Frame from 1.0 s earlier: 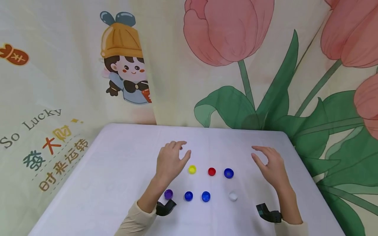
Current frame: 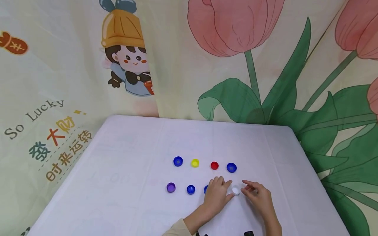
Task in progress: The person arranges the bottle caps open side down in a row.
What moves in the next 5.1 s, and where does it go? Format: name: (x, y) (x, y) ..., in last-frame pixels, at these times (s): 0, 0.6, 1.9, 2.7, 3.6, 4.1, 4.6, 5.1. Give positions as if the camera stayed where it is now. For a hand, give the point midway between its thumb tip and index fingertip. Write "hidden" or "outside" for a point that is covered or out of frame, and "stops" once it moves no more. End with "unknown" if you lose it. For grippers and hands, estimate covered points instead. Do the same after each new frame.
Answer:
white bottle cap: (236, 191) (235, 190) (231, 171) stops
left hand: (222, 186) (223, 186) (217, 167) (217, 170) stops
right hand: (231, 183) (226, 187) (223, 170) stops

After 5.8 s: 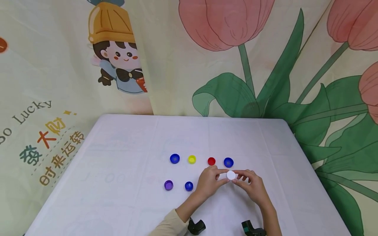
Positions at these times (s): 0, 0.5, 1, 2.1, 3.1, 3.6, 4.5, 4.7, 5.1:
white bottle cap: (231, 175) (231, 181) (230, 183) hidden hidden hidden hidden hidden hidden
bright blue bottle cap: hidden hidden hidden (206, 186) (216, 172) (219, 171) stops
left hand: (219, 174) (218, 180) (215, 180) (195, 184) (205, 171) (207, 169) stops
right hand: (222, 175) (222, 181) (221, 181) (200, 184) (207, 171) (210, 170) stops

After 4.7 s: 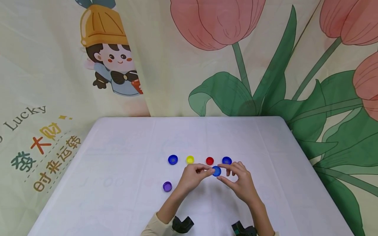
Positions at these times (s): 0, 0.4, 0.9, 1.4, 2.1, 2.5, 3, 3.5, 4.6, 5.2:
bright blue bottle cap: (216, 171) (216, 169) (219, 170) (219, 168) (214, 173) (212, 180) (210, 183) stops
small dark blue bottle cap: (187, 187) (187, 187) (187, 187) (187, 187) (187, 187) (187, 187) (187, 187) (187, 187) (189, 183) (199, 168)
left hand: (204, 169) (204, 167) (207, 169) (207, 168) (202, 173) (200, 178) (198, 179) (186, 172) (179, 182) (188, 167)
right hand: (208, 171) (208, 171) (210, 170) (210, 168) (205, 174) (203, 180) (202, 181) (193, 176) (181, 182) (190, 167)

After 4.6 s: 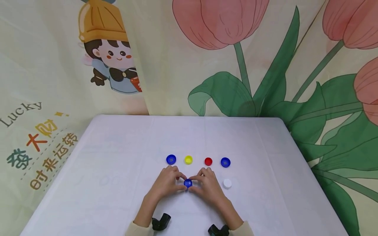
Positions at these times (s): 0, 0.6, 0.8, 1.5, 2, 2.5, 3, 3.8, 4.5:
small dark blue bottle cap: (188, 184) (198, 169) (200, 167) (202, 169) (201, 168) (204, 168) (205, 170) (199, 169) (187, 180)
left hand: (177, 182) (187, 168) (189, 166) (189, 168) (189, 166) (191, 167) (194, 168) (188, 169) (176, 178)
right hand: (179, 182) (189, 168) (192, 167) (195, 169) (194, 170) (197, 168) (198, 169) (191, 168) (179, 178)

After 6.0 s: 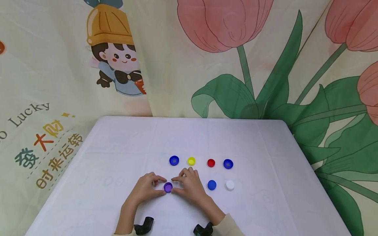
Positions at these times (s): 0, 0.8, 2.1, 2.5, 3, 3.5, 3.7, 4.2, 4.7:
purple bottle cap: (168, 187) (174, 176) (195, 169) (196, 169) (197, 169) (198, 170) (197, 168) (191, 168) (176, 172)
left hand: (157, 185) (164, 176) (183, 168) (184, 169) (186, 169) (186, 169) (185, 167) (180, 169) (166, 172)
right hand: (163, 183) (168, 175) (188, 169) (189, 169) (191, 167) (190, 167) (190, 167) (184, 167) (169, 171)

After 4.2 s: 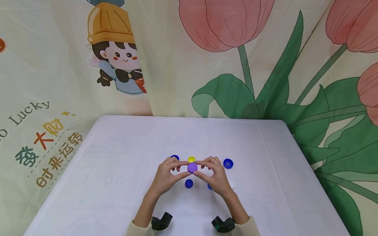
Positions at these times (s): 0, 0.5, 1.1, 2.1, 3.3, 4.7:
purple bottle cap: (192, 168) (176, 171) (173, 178) stops
large dark blue bottle cap: (175, 157) (175, 157) (175, 157) (175, 157) (189, 149) (198, 156)
left hand: (181, 168) (166, 171) (162, 178) (165, 156) (179, 150) (186, 156)
right hand: (185, 167) (170, 171) (166, 177) (170, 155) (183, 150) (192, 156)

